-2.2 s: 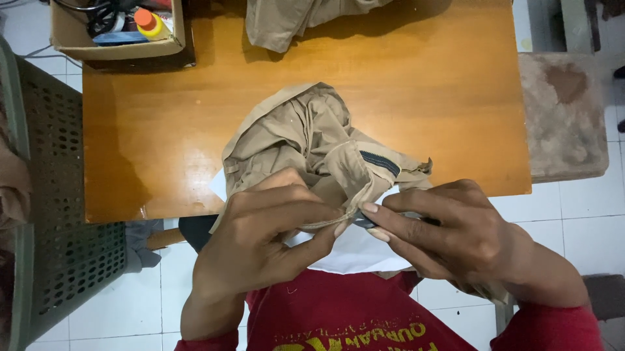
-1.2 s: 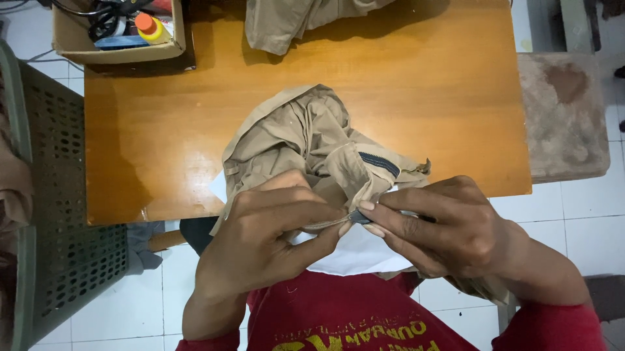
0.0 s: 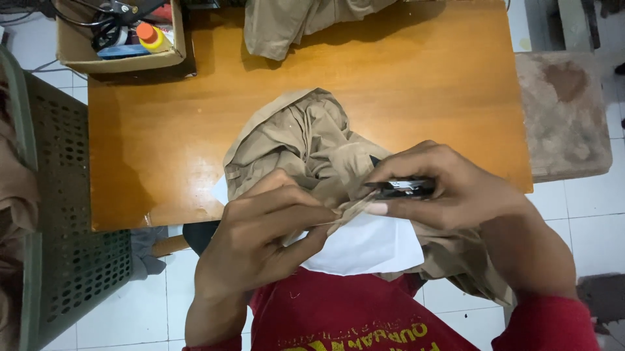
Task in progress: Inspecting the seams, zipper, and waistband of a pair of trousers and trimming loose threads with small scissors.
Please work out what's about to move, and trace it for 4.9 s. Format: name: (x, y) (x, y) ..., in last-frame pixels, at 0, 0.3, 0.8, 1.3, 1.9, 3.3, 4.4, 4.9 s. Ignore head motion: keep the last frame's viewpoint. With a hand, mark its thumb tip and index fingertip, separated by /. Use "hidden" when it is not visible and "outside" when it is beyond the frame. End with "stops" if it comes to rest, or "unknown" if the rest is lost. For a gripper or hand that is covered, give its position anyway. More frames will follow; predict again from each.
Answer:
small black thread snips: (400, 189) (411, 207) (417, 207) (424, 216) (372, 252) (379, 256) (376, 229) (374, 226)
left hand: (335, 224)/(335, 217) (327, 221)/(327, 214) (338, 224)/(336, 211) (347, 226)/(342, 216) (348, 226)/(343, 220) (348, 229)/(346, 218) (345, 223)/(342, 217) (354, 229)/(350, 220)
right hand: (372, 214)/(354, 203) (375, 222)/(391, 231) (380, 210)/(397, 230) (379, 211)/(378, 204) (367, 213)/(360, 210) (387, 226)/(365, 211) (372, 234)/(375, 206) (367, 232)/(372, 207)

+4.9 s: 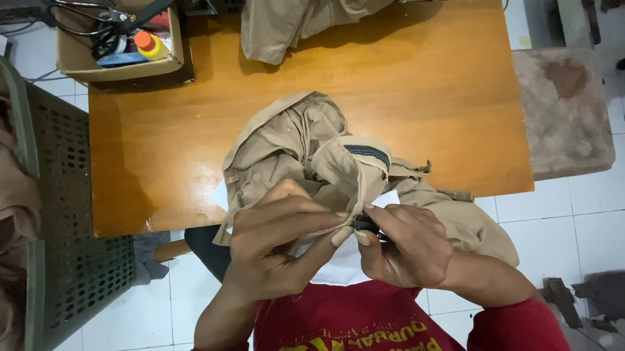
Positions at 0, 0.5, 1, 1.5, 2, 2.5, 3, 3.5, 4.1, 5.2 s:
khaki trousers with zipper and white pockets: (322, 177) (324, 177) (326, 178) (327, 180) (329, 176) (333, 170) (338, 187) (331, 194) (331, 186) (341, 183)
small black thread snips: (371, 226) (369, 225) (379, 251) (412, 217) (414, 219) (421, 196) (331, 320) (369, 140) (415, 184) (427, 161)
left hand: (350, 229)/(345, 221) (348, 227)/(344, 217) (335, 227)/(341, 217) (327, 228)/(331, 222) (364, 230)/(356, 212) (354, 206)/(359, 210) (306, 168)/(309, 164) (297, 207)/(303, 209) (318, 204)/(315, 191) (330, 200)/(329, 183)
right hand: (364, 232)/(369, 208) (362, 231)/(368, 207) (343, 225)/(353, 205) (384, 196)/(389, 194) (379, 204)/(387, 204) (389, 189)/(388, 192) (320, 337)/(308, 329) (346, 156)/(365, 146) (355, 193)/(408, 195) (366, 187)/(412, 182)

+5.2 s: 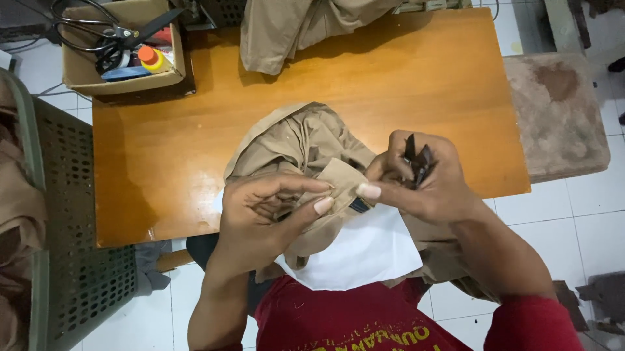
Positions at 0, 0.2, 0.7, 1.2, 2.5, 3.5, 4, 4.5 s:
khaki trousers with zipper and white pockets: (337, 187) (336, 189) (334, 192) (334, 195) (323, 191) (326, 197) (312, 190) (314, 179)
small black thread snips: (418, 164) (423, 169) (416, 182) (424, 191) (377, 149) (360, 153) (378, 193) (329, 227)
left hand: (327, 204)/(325, 187) (323, 204)/(319, 183) (316, 214)/(310, 197) (320, 211)/(305, 200) (278, 168)/(260, 143) (272, 181)/(261, 160) (251, 153)/(236, 132) (241, 139)/(221, 122)
right hand: (361, 190)/(405, 184) (366, 199)/(420, 185) (363, 209)/(411, 197) (362, 216)/(416, 206) (345, 173)/(352, 140) (324, 158)/(317, 141) (340, 187)/(340, 189) (296, 238)/(284, 222)

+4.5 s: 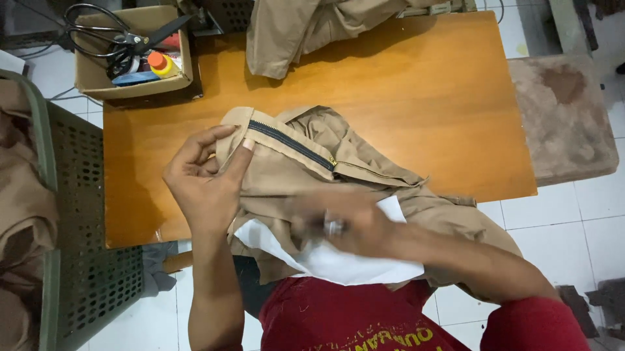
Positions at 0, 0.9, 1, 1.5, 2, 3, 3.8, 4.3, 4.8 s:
khaki trousers with zipper and white pockets: (317, 180) (324, 198) (325, 198) (333, 203) (341, 202) (338, 205) (346, 220) (343, 224) (346, 227)
small black thread snips: (332, 227) (365, 163) (367, 161) (366, 168) (373, 170) (374, 166) (380, 191) (387, 202) (391, 200)
left hand: (246, 141)/(227, 124) (249, 158)/(247, 147) (249, 162)/(250, 153) (312, 187)/(301, 139) (290, 182)/(296, 173) (329, 169)/(327, 170) (353, 201)/(345, 179) (353, 207)/(343, 184) (349, 207)/(339, 182)
right hand: (300, 239)/(288, 222) (338, 168)/(341, 172) (344, 168)/(346, 174) (339, 177)/(346, 183) (372, 175)/(366, 155) (346, 172)/(350, 154) (349, 186)/(351, 180) (359, 188)/(361, 191) (367, 186)/(366, 188)

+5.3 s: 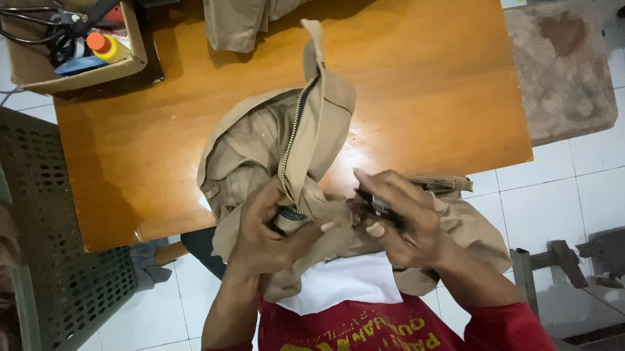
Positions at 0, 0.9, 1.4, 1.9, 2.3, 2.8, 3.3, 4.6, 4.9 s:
khaki trousers with zipper and white pockets: (327, 213) (333, 217) (333, 217) (333, 217) (333, 215) (333, 213) (333, 212) (391, 70) (354, 109)
small black thread snips: (376, 208) (372, 230) (371, 231) (370, 229) (371, 223) (367, 221) (365, 217) outside (496, 87)
left hand: (331, 220)/(316, 199) (339, 242)/(327, 214) (346, 246)/(334, 216) (349, 245)/(337, 213) (341, 237)/(329, 209) (335, 234)/(322, 206) (346, 235)/(333, 207) (251, 25)/outside (261, 92)/(242, 87)
right hand: (368, 225)/(356, 178) (382, 239)/(366, 218) (379, 240)/(363, 219) (381, 237)/(367, 219) (381, 225)/(366, 213) (375, 221)/(361, 208) (378, 222)/(362, 213) (577, 2)/outside (454, 81)/(482, 77)

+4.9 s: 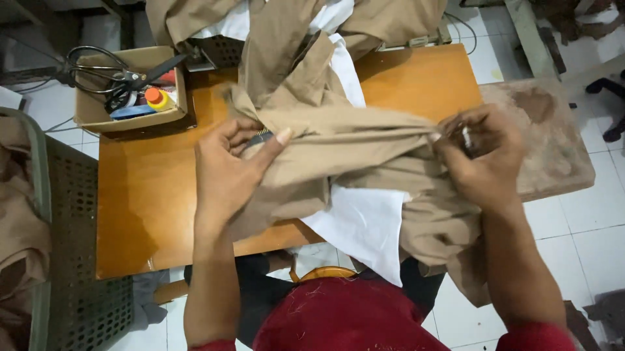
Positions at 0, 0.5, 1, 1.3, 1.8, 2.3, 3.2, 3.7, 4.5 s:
khaki trousers with zipper and white pockets: (356, 151) (353, 178) (340, 177) (338, 174) (346, 174) (357, 165) (344, 159) (340, 170) (342, 171)
small black thread snips: (467, 139) (421, 167) (392, 173) (381, 181) (383, 170) (401, 185) (387, 179) (384, 200) (388, 235)
left hand: (287, 134)/(271, 131) (290, 179)/(295, 168) (287, 170)/(289, 161) (308, 176)/(308, 165) (329, 190)/(326, 175) (349, 178)/(342, 187) (329, 189)/(330, 191) (329, 208)/(328, 199) (345, 223)/(343, 216)
right hand: (435, 134)/(455, 132) (394, 182)/(403, 169) (366, 184)/(373, 173) (348, 195)/(357, 175) (357, 180)/(357, 177) (355, 187)/(361, 168) (356, 175)/(355, 182) (365, 217)/(360, 168) (383, 230)/(372, 210)

